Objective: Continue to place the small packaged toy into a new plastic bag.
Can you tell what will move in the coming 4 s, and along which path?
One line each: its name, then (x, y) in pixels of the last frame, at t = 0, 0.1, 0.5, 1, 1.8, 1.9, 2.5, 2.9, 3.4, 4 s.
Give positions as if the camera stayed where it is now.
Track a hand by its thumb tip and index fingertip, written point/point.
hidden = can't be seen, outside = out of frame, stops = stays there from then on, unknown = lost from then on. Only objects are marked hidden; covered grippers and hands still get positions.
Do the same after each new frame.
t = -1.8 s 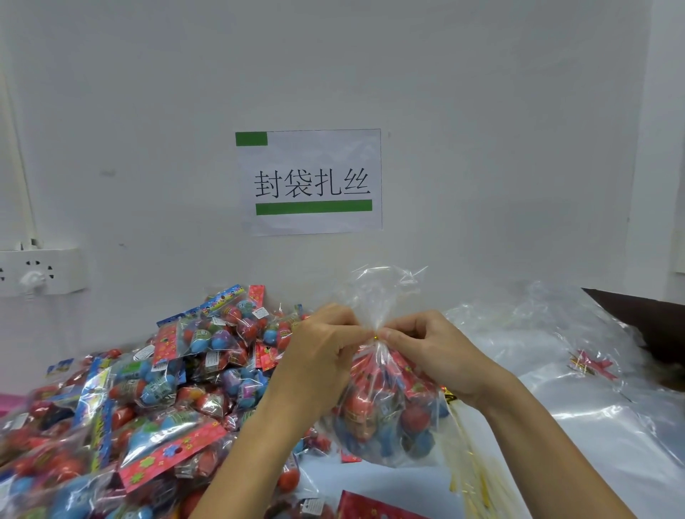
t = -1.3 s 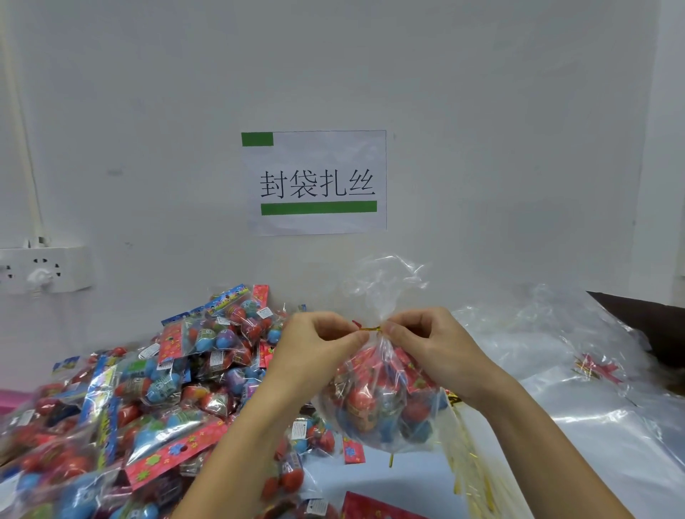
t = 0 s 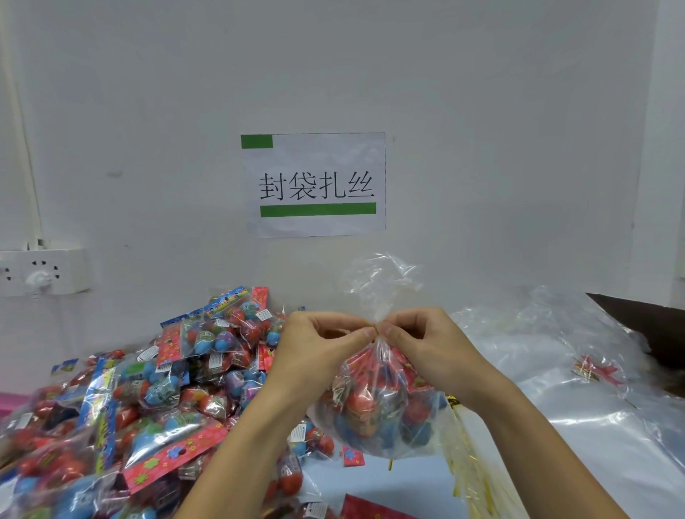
clear bag filled with toy packets: (380, 387) (382, 388) (379, 394) (383, 389) (382, 388) (382, 388) (381, 387) (382, 389) (404, 377) (407, 373)
gold wire twist tie: (376, 327) (374, 332) (372, 338) (374, 332) (374, 330) (375, 329) (376, 330) (381, 331) (388, 323) (410, 322)
left hand: (372, 332)/(374, 328) (375, 338)/(377, 333) (367, 333)/(369, 337) (370, 316)/(381, 344) (370, 335)/(375, 324) (372, 334)/(376, 322) (355, 330)/(365, 324) (378, 334)/(379, 337) (394, 324)/(397, 334) (379, 314)/(381, 321)
right hand: (378, 321)/(367, 340) (376, 323)/(370, 347) (377, 330)/(373, 356) (378, 324)/(369, 345) (380, 326)/(369, 344) (382, 323)/(370, 343) (386, 325)/(374, 342) (381, 327)/(373, 347) (395, 317)/(384, 331) (409, 313)/(397, 327)

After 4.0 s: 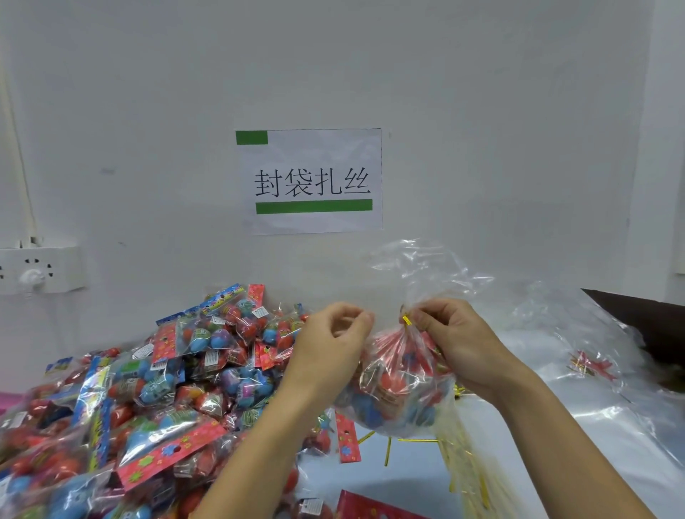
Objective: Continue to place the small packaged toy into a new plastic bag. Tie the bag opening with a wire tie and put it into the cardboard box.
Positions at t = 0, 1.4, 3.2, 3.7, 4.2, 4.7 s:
clear bag filled with toy packets: (402, 369) (398, 355) hidden hidden hidden hidden
gold wire twist tie: (406, 318) (390, 302) hidden hidden hidden hidden
new clear plastic bag: hidden hidden hidden (554, 482) (577, 503) (559, 447)
left hand: (374, 310)/(377, 317) (379, 313)/(370, 308) (365, 341)/(382, 346) (424, 379)/(438, 389) (427, 391)/(446, 405) (416, 375)/(430, 375)
right hand: (404, 309)/(392, 323) (418, 320)/(409, 319) (602, 289)/(588, 273) (528, 440)/(548, 406) (518, 435)/(527, 437) (513, 378)/(507, 391)

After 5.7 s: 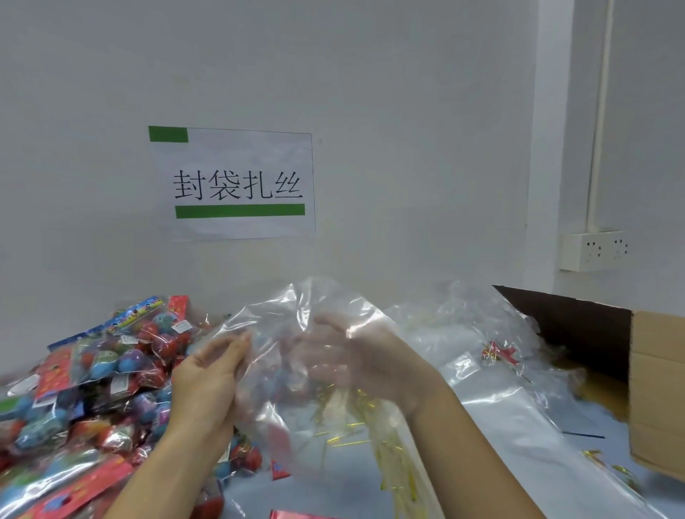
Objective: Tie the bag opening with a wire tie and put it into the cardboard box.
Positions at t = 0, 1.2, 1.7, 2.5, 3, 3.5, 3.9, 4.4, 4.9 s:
new clear plastic bag: (305, 358) (291, 361) (315, 358) (301, 403) (275, 401) (286, 375) (294, 404) (297, 394) (286, 356)
left hand: (252, 340)/(253, 334) (192, 345)/(196, 341) (231, 358)/(236, 346) (251, 352)/(229, 330) (287, 346)/(252, 326) (230, 349)/(235, 352) (263, 368)/(291, 350) (280, 365)/(268, 393) (277, 349)/(275, 331)
right hand: (311, 338)/(304, 330) (380, 341)/(370, 340) (415, 313)/(402, 313) (325, 316)/(317, 319) (285, 347)/(290, 353) (340, 346)/(327, 328) (309, 375)/(309, 377) (296, 364)/(307, 370) (310, 348)/(313, 326)

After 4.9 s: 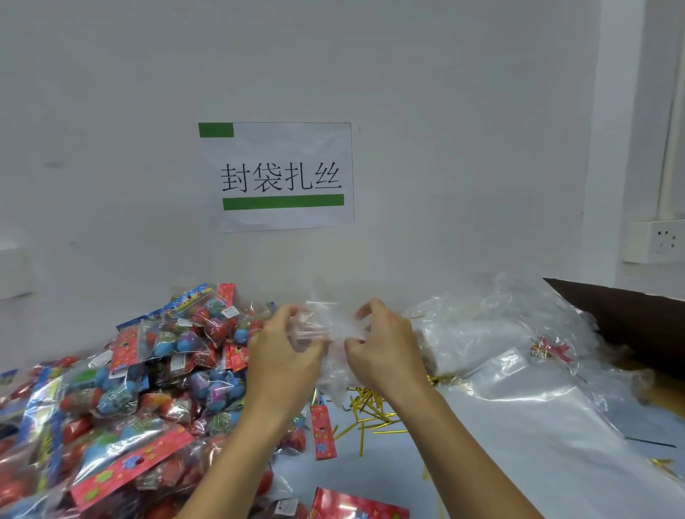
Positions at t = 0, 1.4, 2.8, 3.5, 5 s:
new clear plastic bag: (330, 342) (310, 376) (340, 374) (376, 420) (376, 420)
toy egg packet with red header: (360, 507) (360, 507) (360, 507) outside (340, 326)
toy egg packet with red header: (124, 456) (124, 456) (124, 456) (137, 467) (317, 340)
left hand: (321, 335)/(320, 318) (255, 347)/(258, 339) (333, 376)/(317, 369) (177, 464)/(185, 400) (315, 301)/(319, 308)
right hand: (352, 335)/(355, 314) (354, 371)/(358, 351) (345, 513)/(358, 485) (335, 512)/(337, 495) (361, 304)/(355, 333)

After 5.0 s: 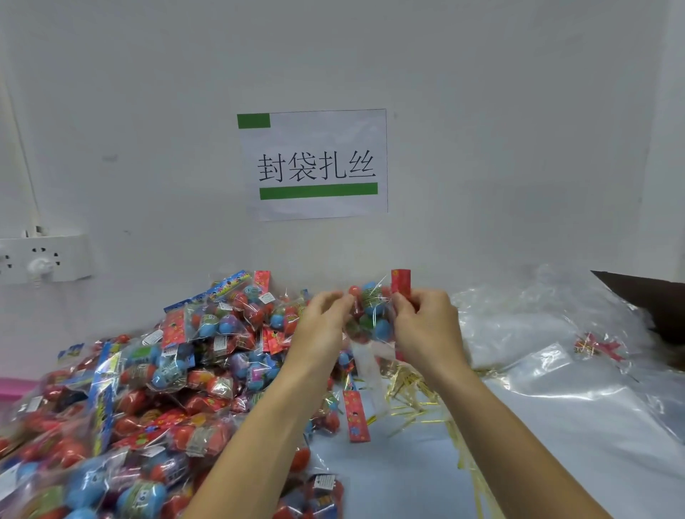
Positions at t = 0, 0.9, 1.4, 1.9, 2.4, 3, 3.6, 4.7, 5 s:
new clear plastic bag: (401, 391) (401, 391) (401, 391) (401, 391) (400, 379) (409, 371) (379, 301) (372, 304) (367, 312)
toy egg packet with red header: (380, 312) (397, 335) (401, 344) (406, 338) (475, 347) (441, 366) (418, 335) (401, 310) (383, 318)
toy egg packet with red header: (364, 323) (385, 357) (390, 366) (400, 359) (481, 371) (450, 391) (410, 358) (393, 326) (372, 331)
left hand: (352, 288)/(355, 295) (377, 312)/(374, 326) (369, 312)/(373, 328) (345, 297)/(364, 318) (383, 379)/(374, 389) (372, 346)/(370, 366) (399, 336)/(405, 354) (440, 341)/(425, 306) (425, 339)/(439, 344)
right hand: (397, 292)/(392, 320) (372, 313)/(372, 332) (375, 334)/(374, 344) (393, 335)/(406, 342) (457, 354)/(466, 349) (424, 366)/(448, 356) (393, 327)/(405, 342) (380, 317)/(386, 316) (399, 342)/(396, 328)

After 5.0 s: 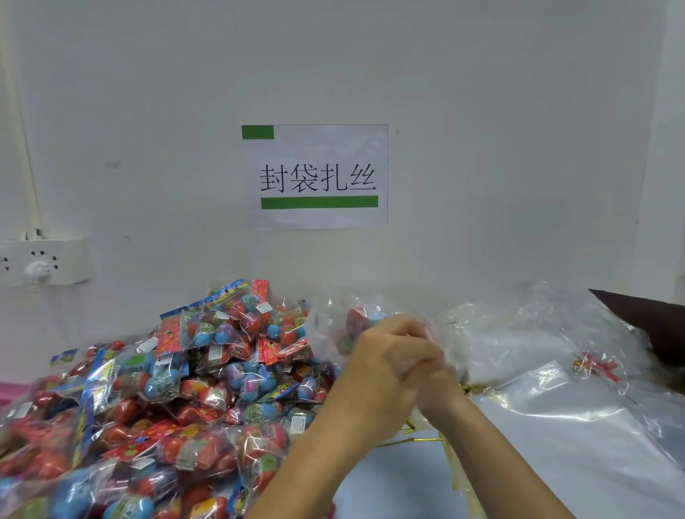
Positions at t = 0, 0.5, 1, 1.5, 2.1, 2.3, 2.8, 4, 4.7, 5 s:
new clear plastic bag: (364, 326) (401, 354) (400, 354) (369, 361) (410, 422) (401, 414) (385, 355) (378, 371) (390, 386) (399, 394)
toy egg packet with red header: (380, 332) (407, 341) (410, 344) (389, 347) (415, 438) (408, 443) (398, 376) (359, 407) (368, 420) (371, 425)
toy egg packet with red header: (369, 345) (400, 367) (405, 368) (395, 377) (428, 447) (421, 452) (413, 385) (392, 410) (412, 429) (414, 443)
left hand: (422, 355)/(436, 361) (356, 318)/(319, 306) (319, 321)/(285, 302) (428, 358)/(444, 354) (399, 321)/(403, 352) (365, 313)/(363, 349) (323, 282)/(336, 301) (323, 295)/(323, 315) (297, 321)/(303, 339) (294, 450)/(285, 402)
right hand: (396, 356)/(393, 342) (394, 335)/(391, 342) (397, 339)/(402, 351) (396, 378)/(399, 373) (398, 321)/(431, 348) (420, 302)/(407, 309) (443, 300)/(440, 310) (450, 294)/(442, 283) (461, 292)/(453, 287) (454, 267)/(450, 257)

